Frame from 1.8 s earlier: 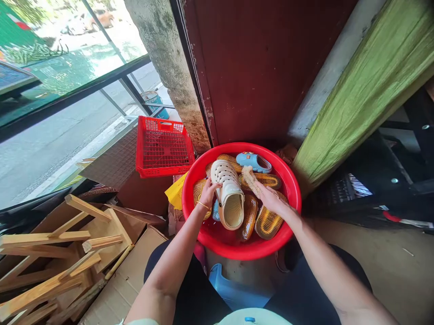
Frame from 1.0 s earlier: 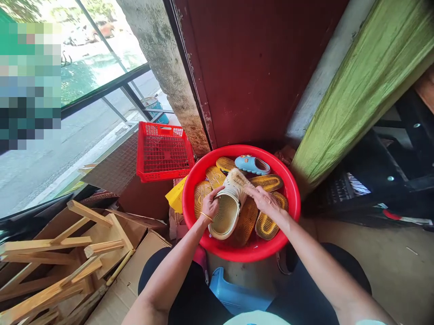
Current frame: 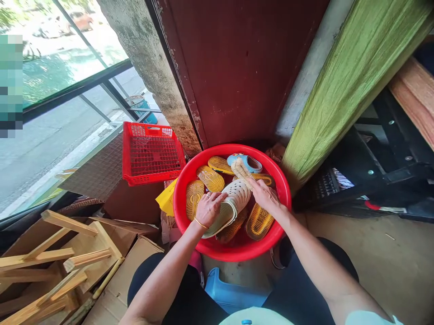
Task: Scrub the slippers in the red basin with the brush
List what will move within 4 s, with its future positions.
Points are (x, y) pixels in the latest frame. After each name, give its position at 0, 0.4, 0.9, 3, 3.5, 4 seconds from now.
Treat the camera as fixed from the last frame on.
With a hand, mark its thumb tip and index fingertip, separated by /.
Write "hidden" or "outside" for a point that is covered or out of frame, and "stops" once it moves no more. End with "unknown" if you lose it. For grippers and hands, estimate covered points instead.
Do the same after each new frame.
white clog slipper: (227, 207) (226, 206) (221, 204) hidden (218, 202) (214, 202)
scrub brush: (245, 175) (252, 175) (245, 179) (216, 196) (215, 202) (232, 184)
left hand: (218, 204)/(228, 196) (215, 200)/(220, 194) (234, 211)/(230, 209) unknown
right hand: (254, 190)/(248, 179) (260, 189)/(253, 180) (253, 192)/(247, 182) (232, 207)/(223, 197) (236, 212)/(223, 203) (242, 199)/(236, 188)

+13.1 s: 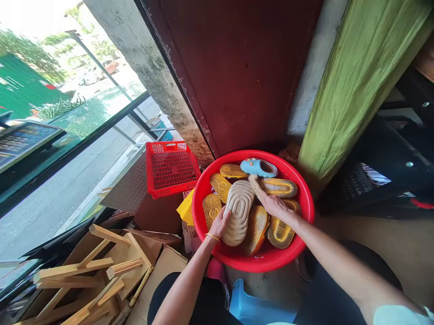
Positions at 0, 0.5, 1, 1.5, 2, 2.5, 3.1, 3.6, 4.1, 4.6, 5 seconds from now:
scrub brush: (258, 190) (251, 190) (249, 190) (256, 187) (257, 192) (249, 195) (256, 194) (259, 197) (253, 195) (247, 194) (257, 195)
left hand: (230, 210)/(230, 205) (226, 204)/(230, 205) (228, 206)/(231, 204) (235, 217)/(229, 206) (235, 215)/(227, 205) (232, 214)/(226, 206) (233, 214)/(226, 208) (231, 215)/(224, 207) (237, 217)/(227, 205) stops
right hand: (263, 201)/(258, 192) (260, 202)/(254, 195) (261, 204)/(253, 197) (261, 198)/(256, 189) (262, 205)/(257, 197) (262, 209)/(254, 200) (267, 208)/(260, 201) (271, 207)/(263, 202) unknown

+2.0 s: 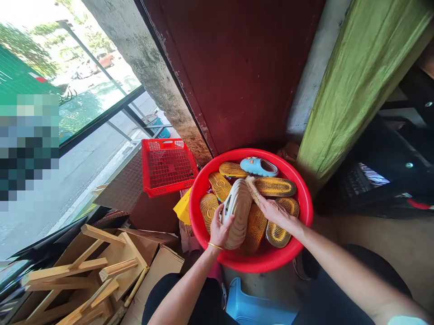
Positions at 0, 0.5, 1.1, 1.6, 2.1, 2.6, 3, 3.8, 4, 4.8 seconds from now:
white clog slipper: (237, 213) (234, 213) (235, 214) (233, 216) (235, 213) (236, 212) (235, 213) (231, 199) (228, 191) (238, 206)
scrub brush: (255, 192) (247, 196) (254, 195) (258, 197) (252, 195) (246, 194) (255, 195) (259, 192) (257, 192) (258, 185)
left hand: (233, 216)/(224, 206) (230, 215)/(224, 207) (231, 215)/(224, 208) (229, 216)/(222, 208) (235, 218)/(225, 205) (236, 221)/(228, 206) (235, 219)/(227, 206) (226, 205)/(219, 194) (229, 210)/(218, 194) (240, 217)/(240, 205)
right hand: (260, 206)/(256, 197) (260, 210)/(253, 201) (265, 208)/(258, 202) (269, 208)/(262, 203) unknown

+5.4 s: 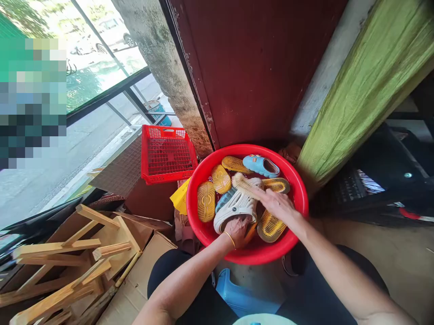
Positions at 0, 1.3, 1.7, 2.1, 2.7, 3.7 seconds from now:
white clog slipper: (235, 208) (234, 202) (237, 202) (232, 186) (237, 192) (212, 190)
scrub brush: (248, 187) (256, 176) (260, 172) (253, 173) (254, 175) (234, 186)
left hand: (250, 235)/(252, 218) (237, 198)/(238, 200) (229, 191)/(233, 191) (218, 184)/(227, 187) (237, 193)/(237, 185) (198, 180)/(209, 175)
right hand: (264, 199)/(254, 189) (260, 194)/(256, 185) (264, 189)/(262, 177) (251, 193)/(251, 179) (253, 190)/(251, 176) (248, 205)/(241, 195)

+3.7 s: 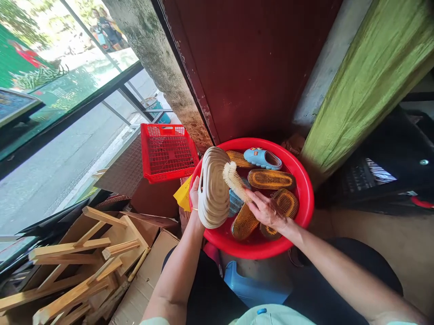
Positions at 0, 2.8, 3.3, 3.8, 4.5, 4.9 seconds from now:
scrub brush: (237, 183) (265, 197) (282, 204) (279, 173) (256, 190) (264, 173)
yellow slipper with green decoration: (245, 222) (245, 222) (245, 222) (245, 222) (251, 213) (237, 209)
right hand: (251, 202)/(244, 191) (283, 212)/(281, 201) (292, 224)/(295, 203) (291, 202)/(292, 185) (267, 207)/(266, 189) (270, 189)/(274, 173)

